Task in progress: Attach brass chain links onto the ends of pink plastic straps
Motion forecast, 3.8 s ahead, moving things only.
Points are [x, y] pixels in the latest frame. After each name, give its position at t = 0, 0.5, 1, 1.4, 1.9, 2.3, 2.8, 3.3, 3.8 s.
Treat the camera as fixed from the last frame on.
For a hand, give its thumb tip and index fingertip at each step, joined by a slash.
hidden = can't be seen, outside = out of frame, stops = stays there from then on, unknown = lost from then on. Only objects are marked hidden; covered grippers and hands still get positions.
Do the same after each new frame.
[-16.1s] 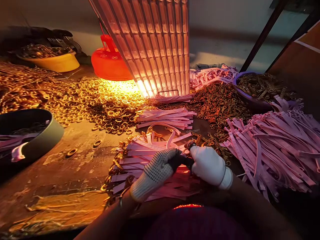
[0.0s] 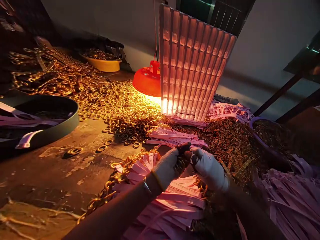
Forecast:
bunch of brass rings: [180, 162] [174, 160] [182, 166] [182, 174] [180, 170] [182, 159] [176, 166] [180, 168] [180, 170]
bunch of brass chain clasps: [194, 159] [198, 140] [195, 150] [197, 163] [196, 163] [196, 163] [195, 163] [191, 166] [193, 165]
left hand: [189, 146]/[190, 145] [182, 145]/[183, 144] [190, 155]/[188, 159] [193, 164]/[190, 169] [191, 155]/[187, 161] [185, 160]/[186, 157] [188, 159]/[187, 160] [192, 162]/[187, 167] [190, 166]/[185, 171]
right hand: [193, 160]/[181, 155] [191, 141]/[194, 137] [194, 157]/[191, 149] [198, 168]/[199, 165] unknown

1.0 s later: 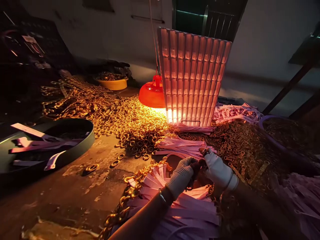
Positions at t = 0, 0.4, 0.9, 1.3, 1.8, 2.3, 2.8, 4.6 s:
bunch of brass rings: [193, 176] [194, 185] [191, 181] [192, 168] [187, 176] [191, 179] [191, 181] [189, 187]
bunch of brass chain clasps: [205, 157] [208, 172] [208, 172] [207, 172] [206, 172] [202, 175] [205, 173] [196, 176]
left hand: [200, 164]/[199, 168] [204, 174]/[201, 179] [200, 164]/[197, 170] [195, 169]/[196, 166] [198, 168]/[198, 170] [202, 172]/[197, 177] [201, 175]/[196, 182] [196, 169]/[195, 170]
right hand: [204, 165]/[200, 156] [210, 177]/[210, 174] unknown

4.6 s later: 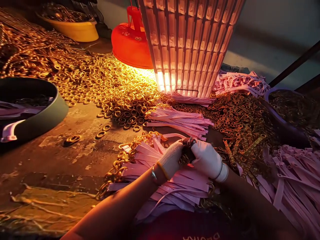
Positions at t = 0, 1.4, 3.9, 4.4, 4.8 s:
bunch of brass rings: [183, 157] hidden [168, 156] [184, 162] [182, 158]
bunch of brass chain clasps: [190, 148] [209, 159] [219, 148] [222, 150] [225, 151]
right hand: [190, 154]/[183, 143] [214, 162]/[210, 163] [225, 144]/[222, 147] unknown

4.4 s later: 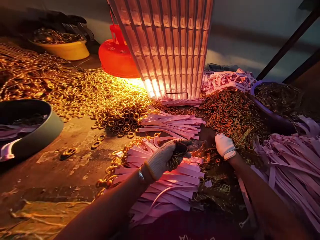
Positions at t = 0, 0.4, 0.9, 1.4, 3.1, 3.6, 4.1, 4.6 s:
bunch of brass rings: [175, 160] [173, 157] [177, 164] [183, 165] hidden hidden hidden [170, 154]
bunch of brass chain clasps: [215, 145] [218, 146] [221, 147] [221, 150] hidden [190, 156] [195, 144] [193, 143]
left hand: [186, 146]/[190, 142] [180, 143]/[184, 142] [188, 146]/[193, 144] [194, 147]/[196, 149] [171, 135]/[172, 136] [161, 145]/[162, 147] [188, 143]/[187, 139] [184, 140]/[182, 141]

